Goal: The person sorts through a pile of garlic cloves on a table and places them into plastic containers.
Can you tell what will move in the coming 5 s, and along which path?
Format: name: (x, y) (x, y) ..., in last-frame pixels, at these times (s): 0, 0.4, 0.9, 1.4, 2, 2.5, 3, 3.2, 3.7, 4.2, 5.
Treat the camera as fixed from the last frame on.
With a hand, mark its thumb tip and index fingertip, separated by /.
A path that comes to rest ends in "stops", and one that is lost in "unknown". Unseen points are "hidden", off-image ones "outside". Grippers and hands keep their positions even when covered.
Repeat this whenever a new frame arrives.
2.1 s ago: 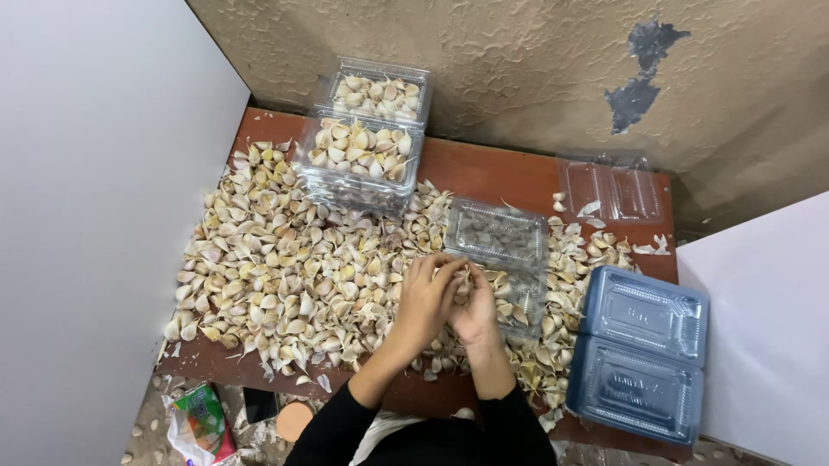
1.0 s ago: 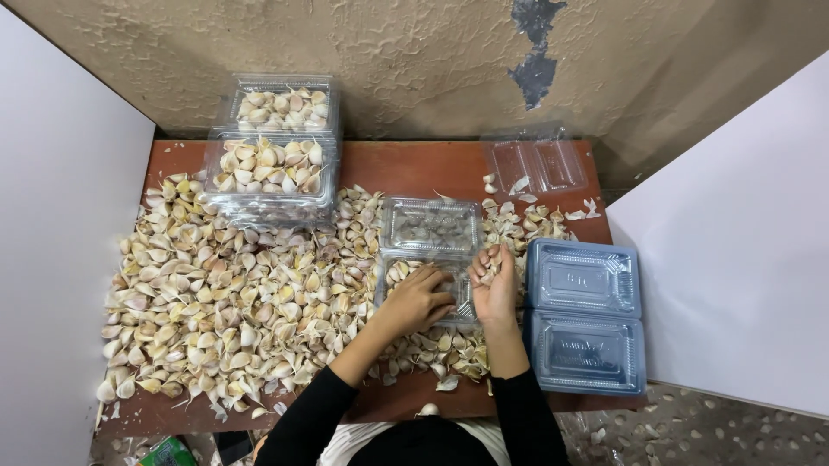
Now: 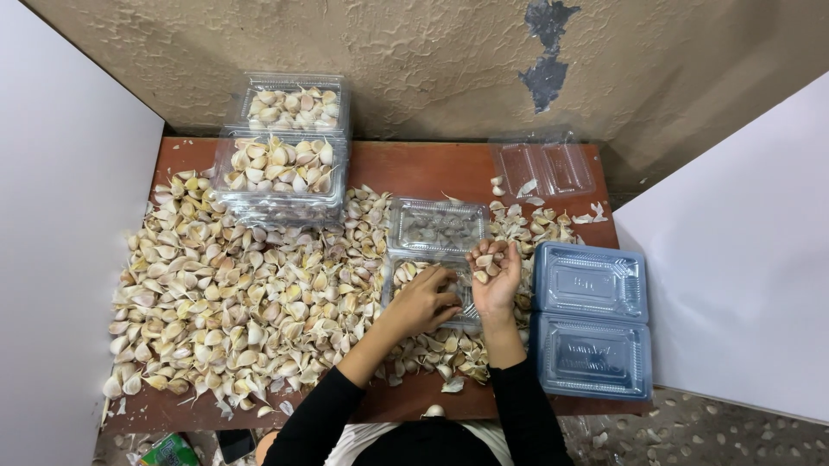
handful of garlic cloves: (488, 264) (477, 271) (461, 292) hidden hidden hidden hidden hidden hidden hidden hidden
handful of garlic cloves: hidden hidden hidden hidden hidden hidden hidden hidden (341, 258) (347, 264) (346, 274)
left hand: (457, 310)/(454, 304) (455, 311)/(453, 305) (446, 296)/(453, 285) (453, 291)/(466, 259) (434, 284)/(442, 253) (329, 287)/(328, 269) (334, 285)/(315, 268) (349, 292)/(316, 264) (315, 279)/(316, 266) (295, 259)/(302, 259) (333, 259)/(347, 250)
right hand: (516, 244)/(493, 253) (517, 245)/(493, 248) (474, 277)/(470, 266) (456, 304)/(457, 274) (456, 283)/(451, 259) (386, 277)/(377, 250) (353, 267)/(341, 229) (353, 268)/(349, 237) (342, 267)/(333, 252) (354, 241)/(336, 242) (364, 255)/(346, 258)

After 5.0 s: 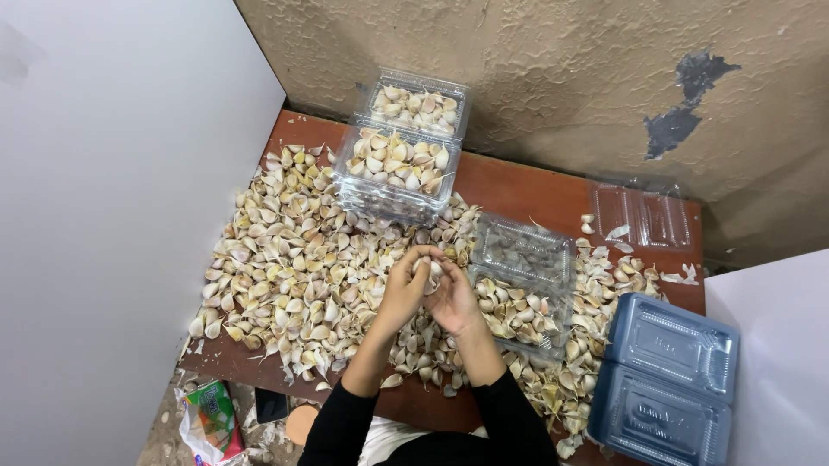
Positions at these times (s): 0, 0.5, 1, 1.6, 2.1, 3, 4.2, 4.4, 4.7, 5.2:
handful of garlic cloves: (431, 276) (434, 288) (436, 288) (450, 274) (452, 280) (443, 287) (548, 314) (552, 326) (552, 326) hidden
left hand: (429, 260)/(445, 254) (435, 260)/(451, 249) (428, 255)/(439, 247) (422, 270)/(432, 259) (432, 272)/(443, 267) (433, 275)/(448, 266) (557, 298)/(565, 299) (551, 286)/(558, 288) (550, 283)/(557, 286) (569, 294)/(577, 296)
right hand: (446, 261)/(428, 259) (441, 257)/(430, 263) (448, 261)/(437, 261) (469, 249)/(454, 251) (478, 246)/(466, 240) (469, 257)/(469, 249) (565, 314)/(550, 302) (602, 309)/(584, 289) (604, 309)/(586, 293) (584, 322)/(574, 306)

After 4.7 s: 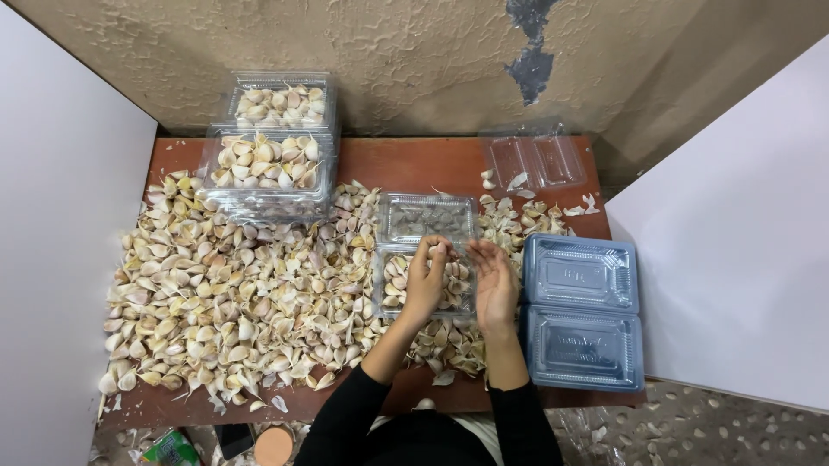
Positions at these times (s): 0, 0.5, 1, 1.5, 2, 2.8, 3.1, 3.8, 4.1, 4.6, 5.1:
left hand: (441, 244)/(449, 245) (459, 249)/(469, 250) (461, 256)/(470, 260) (463, 257)/(478, 259) (432, 276)/(429, 243) (417, 271)/(416, 238) (420, 274)/(415, 241) (357, 274)/(343, 239) (304, 291)/(284, 265) (278, 298)/(280, 284) (285, 320)/(279, 301)
right hand: (500, 255)/(482, 244) (487, 272)/(476, 260) (497, 270)/(486, 258) (493, 270)/(485, 257) (442, 276)/(455, 246) (423, 277)/(430, 243) (421, 283)/(418, 247) (409, 274)/(416, 244) (375, 277)/(379, 244) (298, 316)/(287, 286) (314, 342)/(292, 319)

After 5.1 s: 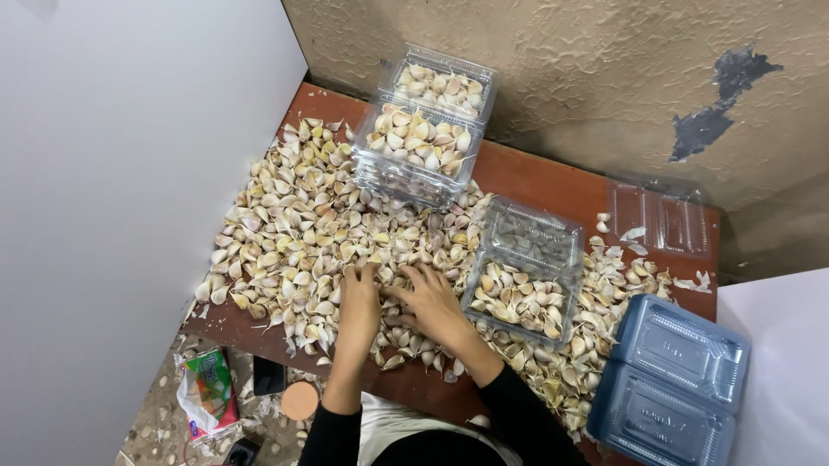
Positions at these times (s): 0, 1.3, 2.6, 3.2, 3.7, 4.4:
handful of garlic cloves: hidden (444, 280) (449, 292) (443, 297) (442, 293) (473, 289)
left hand: (376, 291)/(376, 272) (396, 283)/(406, 273) (392, 300)/(392, 290) (402, 285)/(390, 284) (396, 295)/(389, 287) (423, 312)/(412, 296)
right hand: (401, 322)/(388, 294) (453, 265)/(439, 264) (459, 268)/(452, 281) (449, 273)/(441, 285) (450, 274)/(437, 276) (483, 267)/(472, 270)

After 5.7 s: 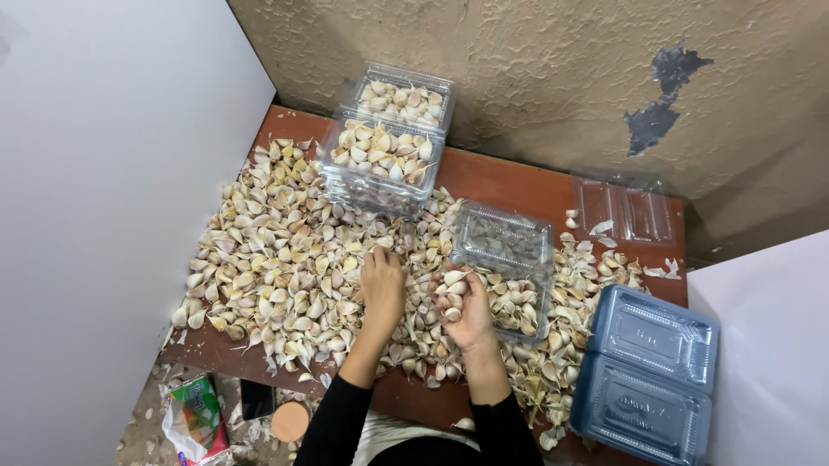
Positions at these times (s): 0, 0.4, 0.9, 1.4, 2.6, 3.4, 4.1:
handful of garlic cloves: (452, 293) (461, 296) (536, 294) (536, 295) (524, 304) stops
left hand: (405, 281)/(396, 270) (468, 281)/(462, 272) (482, 282)/(495, 271) stops
right hand: (464, 268)/(446, 265) (473, 279)/(460, 282) (563, 275)/(538, 273) (558, 262)/(539, 262) (558, 280)/(554, 274) (565, 282)/(571, 263) (553, 288)/(557, 256)

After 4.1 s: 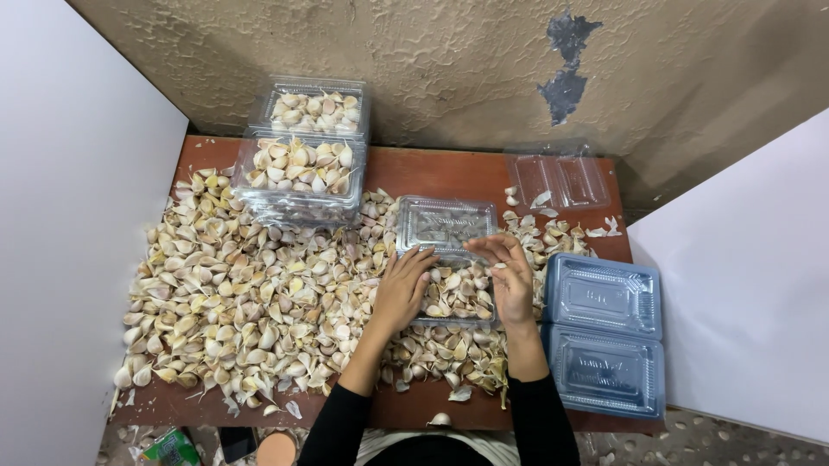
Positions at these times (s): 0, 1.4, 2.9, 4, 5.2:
single garlic clove: hidden hidden hidden (353, 277) (370, 271)
left hand: (429, 275)/(440, 260) (446, 288)/(450, 257) (311, 298)/(300, 278) (308, 289)/(304, 277) (341, 272)/(347, 251)
right hand: (493, 271)/(491, 238) (453, 281)/(459, 249) (333, 302)/(313, 282) (352, 292)/(336, 280) (389, 277)/(375, 263)

